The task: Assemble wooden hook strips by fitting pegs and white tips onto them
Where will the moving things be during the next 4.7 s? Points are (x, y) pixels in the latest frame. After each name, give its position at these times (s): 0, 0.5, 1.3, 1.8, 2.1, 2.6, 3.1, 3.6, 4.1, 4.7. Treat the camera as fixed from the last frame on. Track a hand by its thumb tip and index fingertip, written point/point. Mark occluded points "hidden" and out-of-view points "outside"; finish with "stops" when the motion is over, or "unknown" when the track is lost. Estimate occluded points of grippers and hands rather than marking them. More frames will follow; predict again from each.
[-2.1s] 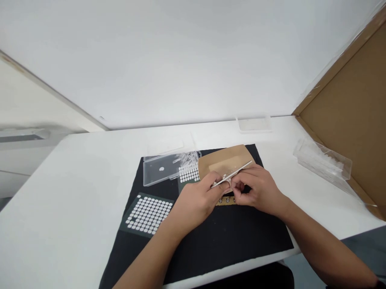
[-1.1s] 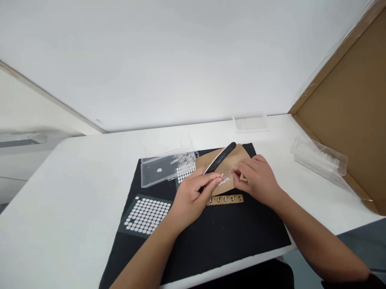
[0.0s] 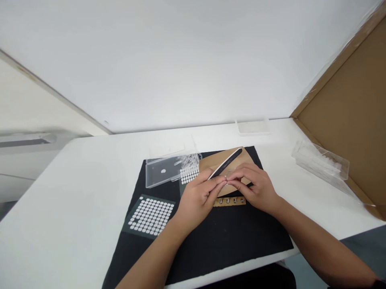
black curved nail file: (223, 166) (223, 167) (220, 168) (220, 169) (221, 171) (207, 162) (211, 171) (207, 173) (203, 164) (202, 162)
clear artificial nail tip: (227, 180) (228, 182) (225, 182) (226, 183) (226, 184) (224, 184) (215, 207) (213, 205) stops
left hand: (223, 182)/(229, 180) (221, 185)/(229, 182) (224, 184)/(224, 187) (227, 185)/(225, 189) (226, 185)/(226, 190) (213, 172)/(215, 178) (208, 189)/(211, 187) (205, 189)/(208, 189) (202, 178)/(202, 179) (201, 175)/(199, 176)
right hand: (229, 181)/(228, 182) (234, 183)/(233, 187) (227, 186)/(229, 181) (224, 188)/(227, 181) (225, 188)/(226, 180) (225, 190)/(222, 181) (216, 212)/(215, 204) (215, 208)/(216, 202) (213, 204)/(214, 199) (213, 205)/(213, 199)

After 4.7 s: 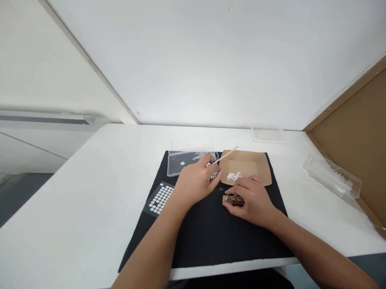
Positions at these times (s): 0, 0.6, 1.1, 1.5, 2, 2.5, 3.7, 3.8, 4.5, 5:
right hand: (227, 200)/(228, 195) (227, 200)/(228, 195) (227, 200)/(229, 195) (227, 199)/(229, 195) (226, 200)/(229, 195) (226, 199)/(229, 195) (227, 203)/(227, 193) (227, 203)/(227, 192) (227, 202)/(229, 203) (229, 201)/(231, 207)

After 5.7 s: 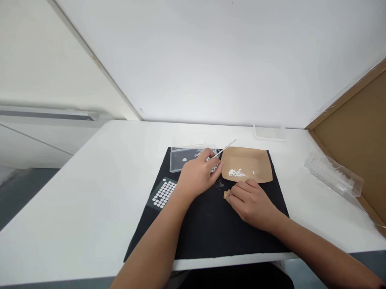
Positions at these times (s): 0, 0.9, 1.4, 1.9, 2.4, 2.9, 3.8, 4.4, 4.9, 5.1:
black curved nail file: (220, 153) (197, 145) (217, 150) (213, 143) (191, 149) (193, 149) (243, 160) (247, 168) stops
left hand: (220, 163)/(217, 165) (199, 157)/(199, 156) (213, 162)/(214, 161) (205, 159)/(215, 152) (196, 159)/(194, 161) (197, 155)/(196, 158) (245, 176)/(246, 176) (246, 182)/(246, 180) stops
right hand: (231, 196)/(233, 203) (241, 195)/(236, 195) (243, 192)/(240, 190) (256, 173)/(254, 168) (257, 175)/(253, 168) (255, 177)/(251, 174) (248, 178)/(244, 174) (249, 179)/(244, 177) (250, 182)/(244, 180) (249, 182)/(244, 180)

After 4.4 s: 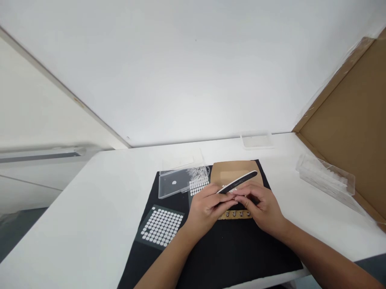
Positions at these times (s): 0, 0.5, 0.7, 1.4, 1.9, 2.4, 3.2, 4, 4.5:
black curved nail file: (233, 185) (231, 184) (231, 183) (230, 181) (226, 178) (227, 178) (229, 180) stops
right hand: (237, 197)/(232, 196) (237, 200)/(231, 199) (237, 200)/(232, 199) (238, 197)/(231, 194) (239, 195)/(234, 192) (238, 197)/(233, 194) (237, 195)/(234, 191) (238, 197)/(233, 195) (237, 201)/(238, 201)

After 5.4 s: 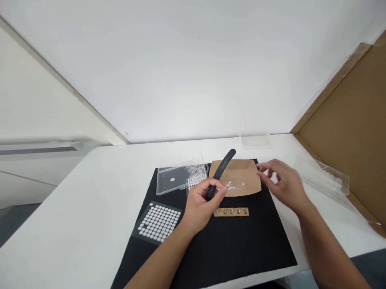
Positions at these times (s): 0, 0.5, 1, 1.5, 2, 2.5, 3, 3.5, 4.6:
black curved nail file: (218, 172) (227, 177) (229, 180) stops
clear artificial nail tip: (227, 187) (233, 193) (241, 178) (236, 176) (237, 176) (239, 174) (237, 175) (234, 178) (233, 175)
left hand: (227, 187)/(223, 191) (235, 194)/(230, 198) (226, 187)/(231, 183) (226, 190)/(234, 181) (228, 190)/(235, 182) (228, 191)/(235, 184) (227, 191)/(234, 184) stops
right hand: (259, 174)/(258, 170) (235, 193)/(232, 195) (242, 179)/(241, 182) (237, 177)/(238, 180) (239, 177)/(240, 182) (241, 175)/(243, 182) (237, 176)/(240, 184) stops

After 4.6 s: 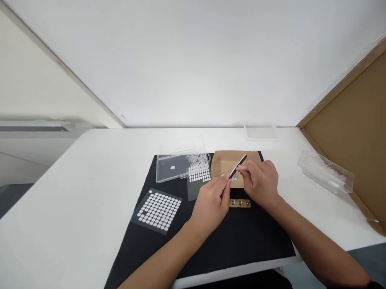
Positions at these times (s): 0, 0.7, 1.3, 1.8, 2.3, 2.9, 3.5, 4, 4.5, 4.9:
black curved nail file: (233, 173) (233, 172) (222, 167) (224, 167) (234, 171) (231, 172) (222, 169) (211, 161) stops
clear artificial nail tip: (238, 168) (237, 171) (233, 181) (237, 185) (239, 187) (235, 186) (235, 190) (227, 203) stops
left hand: (229, 182)/(235, 177) (228, 182)/(234, 174) (224, 178)/(231, 182) (236, 186)/(238, 185) (238, 189)/(240, 185) (238, 190)/(235, 184) (229, 180)/(229, 176) (216, 171)/(218, 169) stops
right hand: (240, 169)/(243, 178) (239, 169)/(243, 179) (240, 180)/(242, 188) (240, 188)/(241, 194) (236, 189)/(242, 192) (231, 193)/(236, 188) (232, 195)/(238, 188) (222, 211)/(230, 200) stops

